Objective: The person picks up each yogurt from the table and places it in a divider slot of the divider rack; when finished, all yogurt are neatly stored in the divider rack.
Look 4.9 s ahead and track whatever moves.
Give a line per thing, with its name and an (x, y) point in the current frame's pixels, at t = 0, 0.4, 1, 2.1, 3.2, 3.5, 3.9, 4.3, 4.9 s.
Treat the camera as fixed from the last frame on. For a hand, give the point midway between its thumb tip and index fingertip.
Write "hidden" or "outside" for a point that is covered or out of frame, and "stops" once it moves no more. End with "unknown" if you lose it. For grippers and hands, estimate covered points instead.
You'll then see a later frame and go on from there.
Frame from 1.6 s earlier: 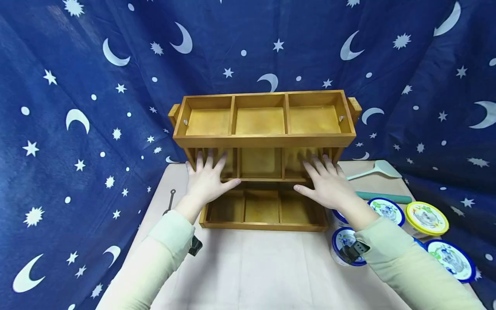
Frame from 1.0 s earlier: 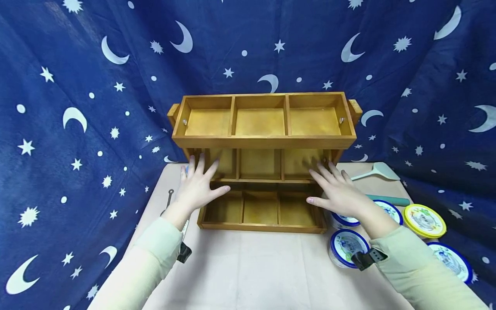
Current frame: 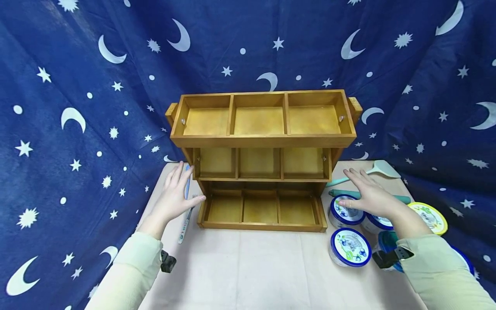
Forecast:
yogurt cup with blue-rimmed white lid: (345, 211) (345, 211) (345, 211) (345, 211) (345, 211) (342, 206) (344, 201) (341, 199) (323, 203)
left hand: (201, 183) (192, 184) (196, 189) (210, 203) (215, 209) stops
right hand: (348, 187) (351, 190) (351, 198) (347, 208) (347, 208) (347, 205) (350, 201) (346, 200) (327, 203)

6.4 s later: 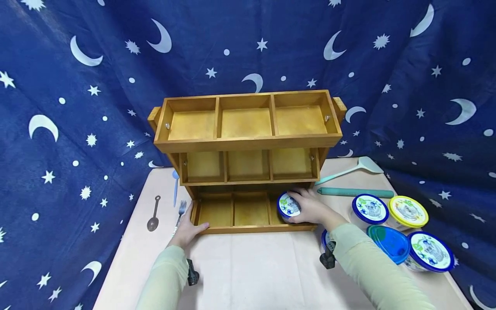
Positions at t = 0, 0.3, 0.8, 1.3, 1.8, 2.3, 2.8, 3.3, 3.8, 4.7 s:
right hand: (293, 208) (294, 208) (303, 207) (318, 214) (329, 226) (328, 234) (327, 224) (332, 231) (331, 236) (326, 233)

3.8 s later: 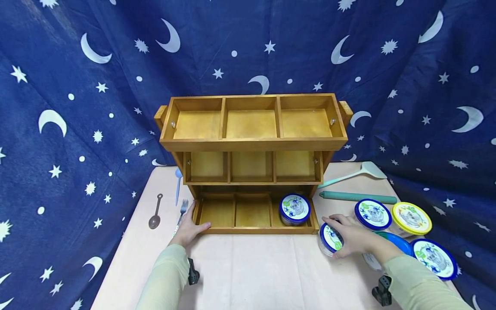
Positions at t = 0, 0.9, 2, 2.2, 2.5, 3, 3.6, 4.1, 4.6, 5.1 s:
yogurt cup with blue-rimmed white lid: (336, 239) (332, 237) (287, 226) (278, 221) (268, 215) (258, 208) (254, 211) stops
right hand: (333, 239) (329, 236) (283, 228) (274, 223) (263, 216) (254, 208) (250, 211) (250, 213) (247, 214) (263, 221)

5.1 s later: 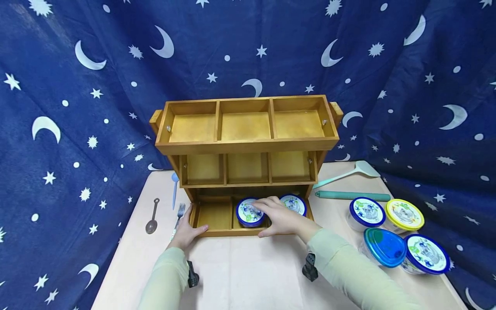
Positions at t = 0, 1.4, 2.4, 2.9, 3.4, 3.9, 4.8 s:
yogurt cup with blue-rimmed white lid: (366, 215) (366, 215) (363, 216) (362, 214) (359, 214) (352, 211) (335, 206)
right hand: (259, 221) (332, 202) (365, 212) (363, 214) (361, 213) (355, 210) (337, 205)

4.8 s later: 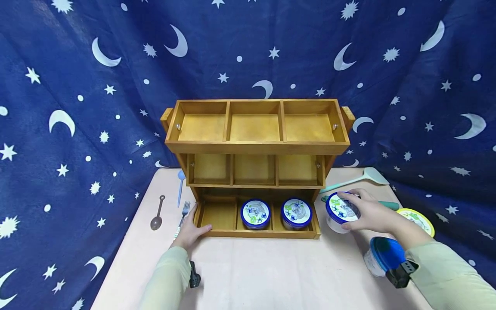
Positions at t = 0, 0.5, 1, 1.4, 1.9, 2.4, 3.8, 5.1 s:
yogurt cup with blue-rimmed white lid: (343, 212) (316, 214) (288, 215) (259, 214) (238, 213) (227, 215) (219, 213) (221, 215)
right hand: (344, 211) (318, 216) (287, 218) (259, 217) (238, 218) (226, 219) (221, 216) (233, 218)

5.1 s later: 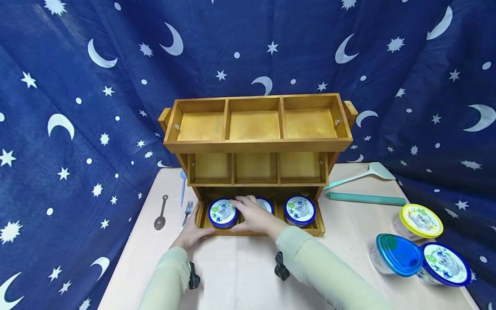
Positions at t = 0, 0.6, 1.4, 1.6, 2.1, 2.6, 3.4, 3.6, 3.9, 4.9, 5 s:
clear cup with teal-blue lid: (395, 255) (395, 255) (395, 255) (395, 255) (395, 255) (395, 257) (383, 238) (381, 238) (382, 237) (360, 209) (360, 209)
right hand: (234, 217) (273, 214) (328, 211) (339, 212) (364, 225) (377, 237) (374, 221) (377, 225) (383, 230) (364, 205) (363, 204)

